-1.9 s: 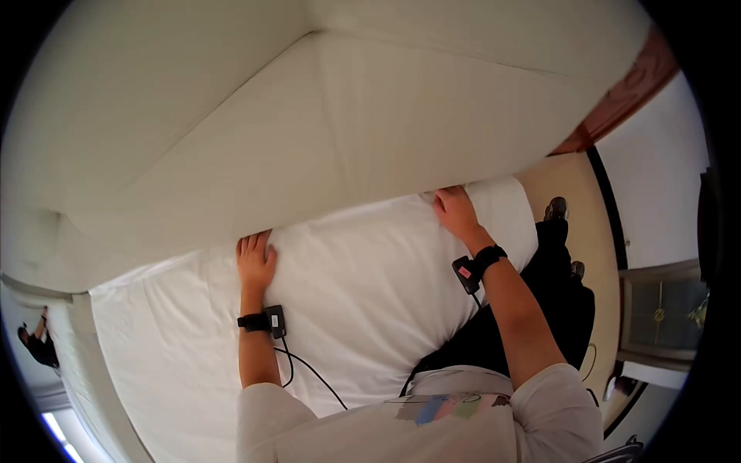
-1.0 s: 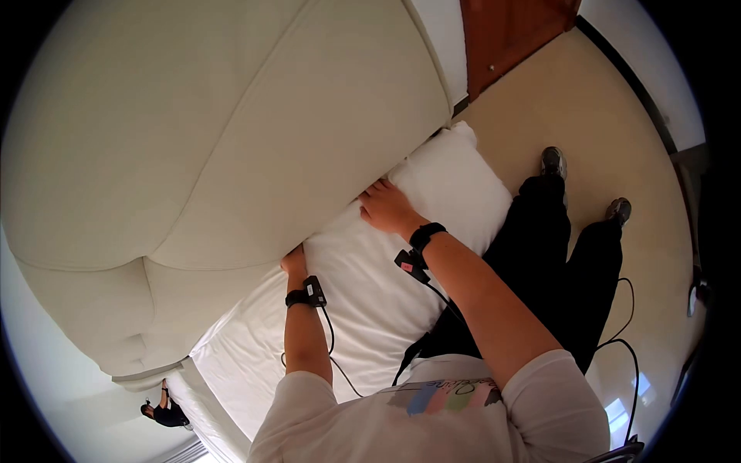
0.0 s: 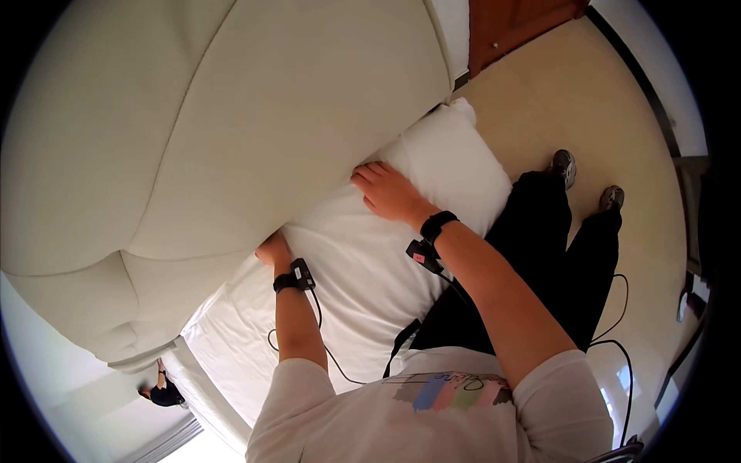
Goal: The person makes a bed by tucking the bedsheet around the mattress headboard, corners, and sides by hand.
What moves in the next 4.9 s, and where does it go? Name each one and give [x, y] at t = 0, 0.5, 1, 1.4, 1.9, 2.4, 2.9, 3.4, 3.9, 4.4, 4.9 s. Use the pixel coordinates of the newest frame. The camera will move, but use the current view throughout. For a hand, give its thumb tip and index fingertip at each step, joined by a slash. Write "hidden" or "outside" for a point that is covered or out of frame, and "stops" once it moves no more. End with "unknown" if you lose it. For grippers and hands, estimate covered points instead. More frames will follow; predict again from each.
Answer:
white bedsheet: [353, 266] [344, 273] [353, 259] [383, 241] [418, 218] [428, 208] [423, 212] [333, 288] [341, 267] [377, 398] [377, 398]
left hand: [274, 221]/[266, 226] [284, 236]/[279, 227] [268, 235]/[262, 232] [347, 186]/[333, 174] [389, 145]/[377, 136] [384, 148]/[374, 142] [382, 159]/[374, 146] [267, 284]/[257, 269] [255, 251]/[252, 248] [335, 240]/[311, 218] [480, 246]/[476, 169]
right hand: [367, 194]/[357, 180] [356, 188]/[336, 173] [395, 146]/[396, 132] [414, 127]/[417, 121] [464, 107]/[456, 102] [490, 109]/[480, 108] [498, 145]/[501, 143] [482, 136]/[478, 131] [552, 165]/[546, 158] [575, 186]/[564, 175] [645, 243]/[638, 233]

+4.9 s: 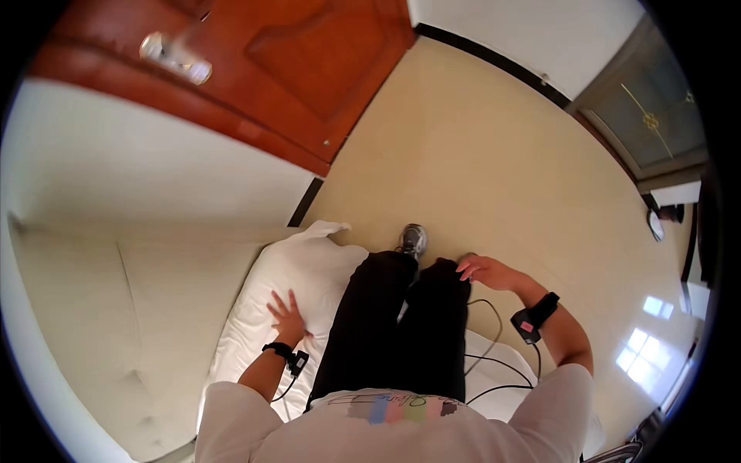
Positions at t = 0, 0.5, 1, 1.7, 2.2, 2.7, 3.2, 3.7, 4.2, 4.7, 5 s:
left hand: [314, 336]/[289, 290] [452, 210]/[452, 200] [686, 311]/[682, 307] unknown
right hand: [472, 277]/[459, 272] [577, 410]/[572, 400] [614, 433]/[615, 424] [643, 419]/[643, 413] unknown

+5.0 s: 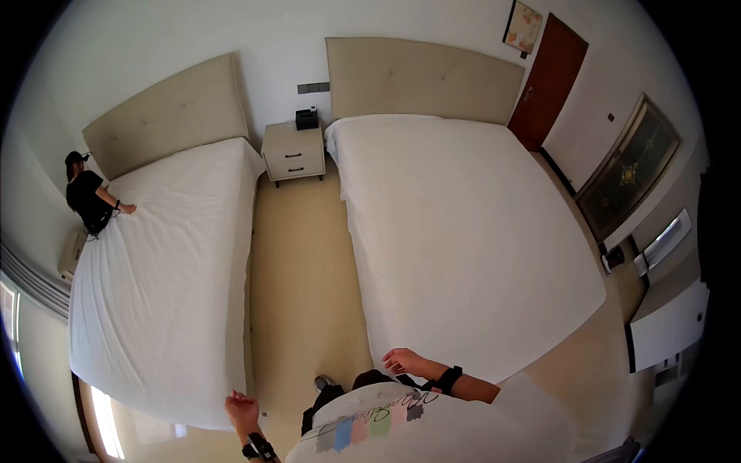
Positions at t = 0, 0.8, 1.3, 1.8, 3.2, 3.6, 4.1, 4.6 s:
white bedsheet: [463, 237] [463, 237] [463, 237] [463, 237] [463, 237] [370, 131] [361, 128] [354, 131]
left hand: [233, 394]/[232, 392] [253, 168]/[254, 166] [262, 103]/[263, 101] [294, 69]/[294, 69] [336, 115]/[337, 114] [350, 122]/[348, 119] [343, 121]/[343, 122] [333, 128]/[329, 129]
right hand: [389, 359]/[384, 360] [346, 172]/[342, 175] [346, 173]/[347, 178] [381, 119]/[382, 123] [368, 124]/[363, 120] [362, 121]/[357, 118] [355, 118]/[354, 119] [360, 121]/[359, 120]

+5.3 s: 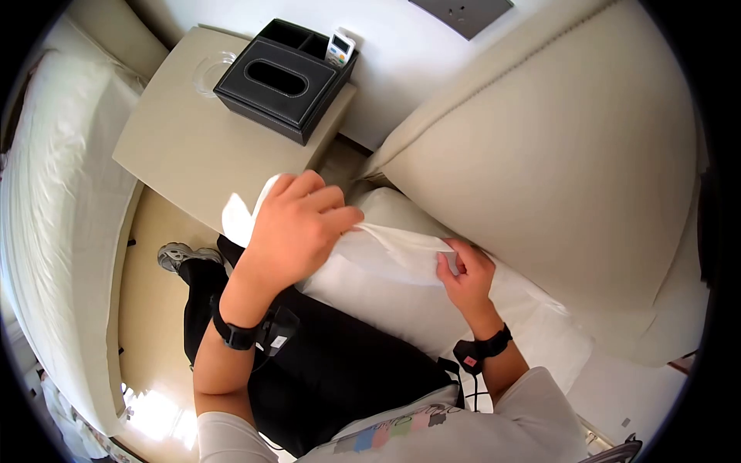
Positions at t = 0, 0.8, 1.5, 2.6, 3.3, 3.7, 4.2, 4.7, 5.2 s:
white bedsheet: [394, 278] [408, 300] [408, 281] [399, 272] [403, 277] [488, 321] [529, 349] [554, 356] [545, 348]
left hand: [339, 225]/[351, 221] [386, 247]/[403, 224] [396, 207]/[384, 205] [383, 192]/[388, 183] [377, 192]/[376, 188] [449, 255]/[455, 223] [507, 258]/[503, 238] [509, 255]/[510, 232] [502, 254]/[497, 234]
right hand: [448, 252]/[451, 239] [418, 245]/[422, 226] [436, 248]/[435, 224] [456, 219]/[458, 209] [464, 222]/[464, 212] [518, 279]/[518, 260] [535, 286]/[536, 272] [538, 260]/[541, 249] [528, 250]/[531, 240]

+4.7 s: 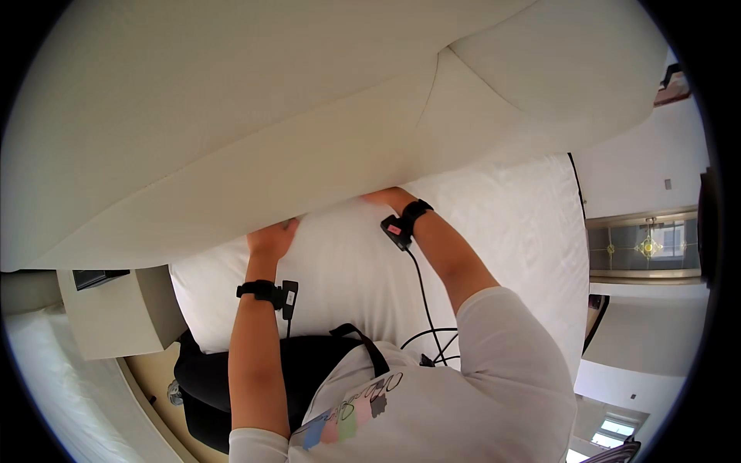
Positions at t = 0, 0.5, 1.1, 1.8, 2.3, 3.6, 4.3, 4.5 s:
white bedsheet: [365, 284] [351, 279] [380, 268] [398, 263] [403, 259] [413, 258] [392, 258] [392, 255]
left hand: [295, 215]/[281, 197] [286, 220]/[273, 209] [292, 224]/[281, 210] [341, 202]/[333, 195] [338, 206]/[333, 203] [378, 193]/[369, 187] [359, 207]/[347, 189] [360, 207]/[352, 192]
right hand: [349, 181]/[347, 168] [336, 181]/[336, 169] [447, 185]/[441, 173] [430, 162]/[430, 154] [455, 178]/[457, 168] [428, 159]/[426, 150] stops

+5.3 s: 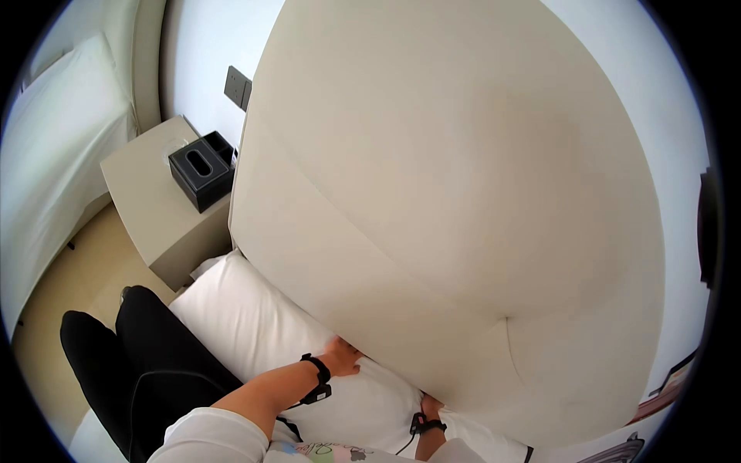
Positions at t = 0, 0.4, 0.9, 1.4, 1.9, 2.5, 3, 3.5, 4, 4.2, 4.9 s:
white bedsheet: [353, 405] [354, 419] [359, 434] [357, 430] [359, 425] [360, 423] [360, 425] [359, 427] [359, 428] stops
left hand: [357, 368]/[361, 351] [361, 367]/[358, 354] [367, 366]/[362, 352] [362, 364]/[357, 353] [360, 360]/[364, 347] [359, 360]/[358, 350] [355, 361]/[358, 344] [356, 366]/[359, 339] [352, 364]/[348, 333] [290, 302]/[283, 278] [332, 345]/[336, 326]
right hand: [423, 386]/[429, 386] [436, 395]/[437, 391] [433, 397]/[439, 392] unknown

